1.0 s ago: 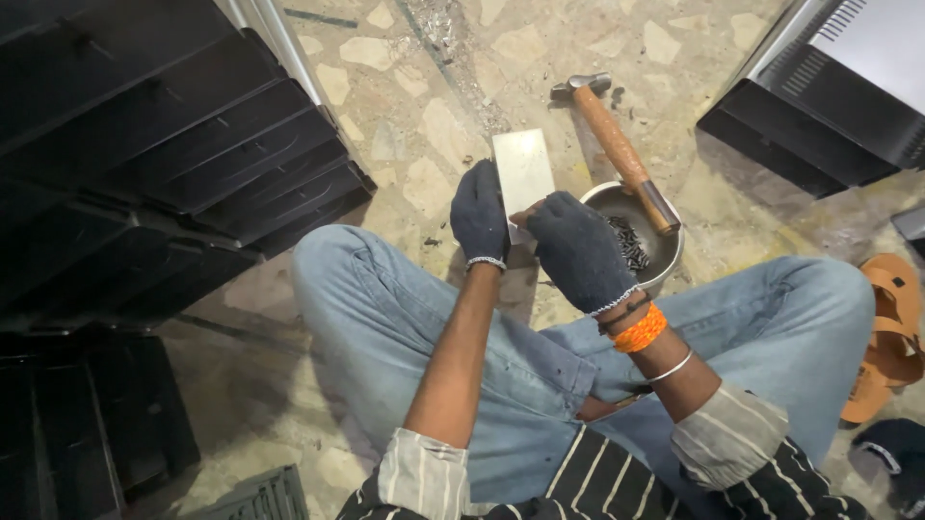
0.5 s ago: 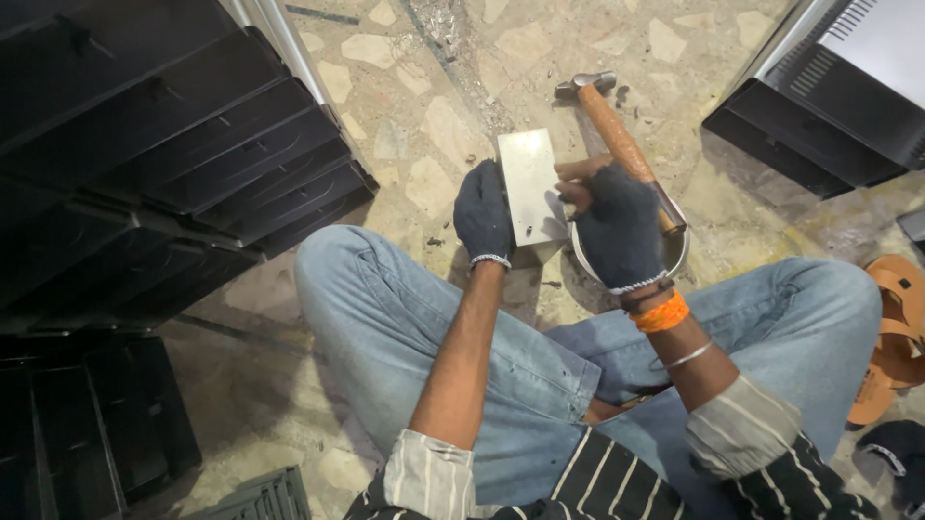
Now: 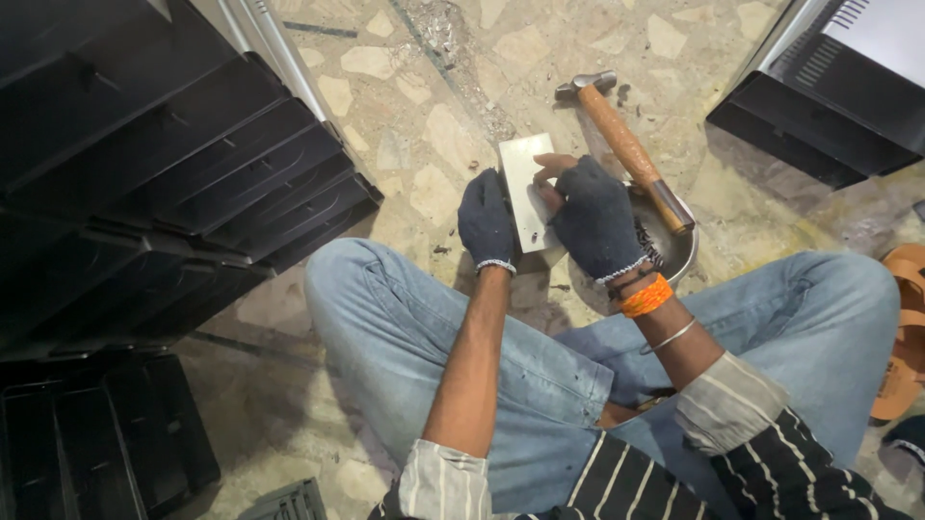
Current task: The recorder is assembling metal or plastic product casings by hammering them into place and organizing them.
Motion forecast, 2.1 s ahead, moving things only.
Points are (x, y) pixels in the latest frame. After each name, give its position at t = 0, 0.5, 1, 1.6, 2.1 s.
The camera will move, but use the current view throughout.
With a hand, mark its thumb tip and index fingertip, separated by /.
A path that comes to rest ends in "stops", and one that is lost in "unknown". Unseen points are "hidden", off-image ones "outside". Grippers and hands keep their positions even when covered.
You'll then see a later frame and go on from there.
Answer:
left hand: (489, 177)/(493, 176) (490, 177)/(495, 174) (512, 115)/(507, 95) (783, 186)/(781, 170) (767, 186)/(770, 179)
right hand: (546, 192)/(541, 182) (548, 190)/(547, 170) (691, 164)/(700, 146) (874, 126)/outside (870, 140)/(869, 136)

